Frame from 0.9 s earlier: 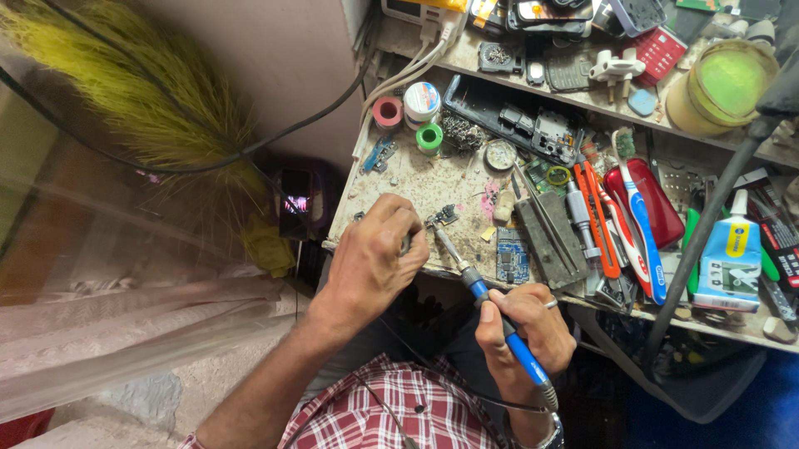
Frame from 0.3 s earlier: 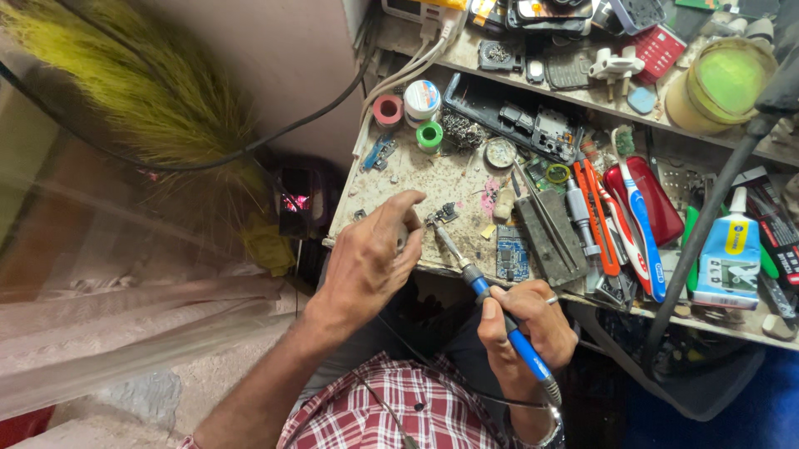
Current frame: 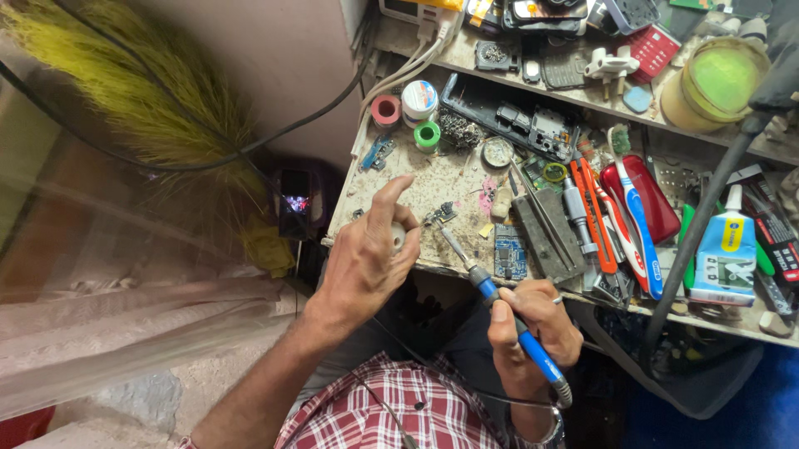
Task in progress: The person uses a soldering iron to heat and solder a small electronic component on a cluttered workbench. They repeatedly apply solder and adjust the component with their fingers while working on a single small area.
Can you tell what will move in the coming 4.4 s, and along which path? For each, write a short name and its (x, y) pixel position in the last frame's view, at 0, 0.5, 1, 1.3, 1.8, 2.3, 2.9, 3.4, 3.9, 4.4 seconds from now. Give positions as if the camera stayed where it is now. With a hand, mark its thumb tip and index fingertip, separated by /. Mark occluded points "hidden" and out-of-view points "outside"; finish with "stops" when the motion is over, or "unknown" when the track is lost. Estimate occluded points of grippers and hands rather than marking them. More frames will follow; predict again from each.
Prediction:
blue soldering iron: (508, 317) (500, 316) (495, 316) (489, 320) (489, 319) (490, 319) (491, 319) (503, 320) stops
left hand: (415, 230)/(405, 173) (416, 235)/(402, 168) (418, 234)/(406, 168) (418, 235)/(407, 172) (412, 241)/(402, 186) (413, 240)/(407, 215) (413, 242)/(410, 217) (415, 243)/(416, 219) (417, 237)/(412, 217) (417, 231)/(409, 207)
right hand: (496, 299)/(505, 295) (490, 300)/(500, 294) (481, 299)/(493, 297) (475, 301)/(485, 300) (476, 300)/(487, 301) (476, 301)/(488, 301) (477, 302)/(488, 300) (491, 306)/(502, 299) (504, 308)/(516, 302) (500, 306)/(511, 301)

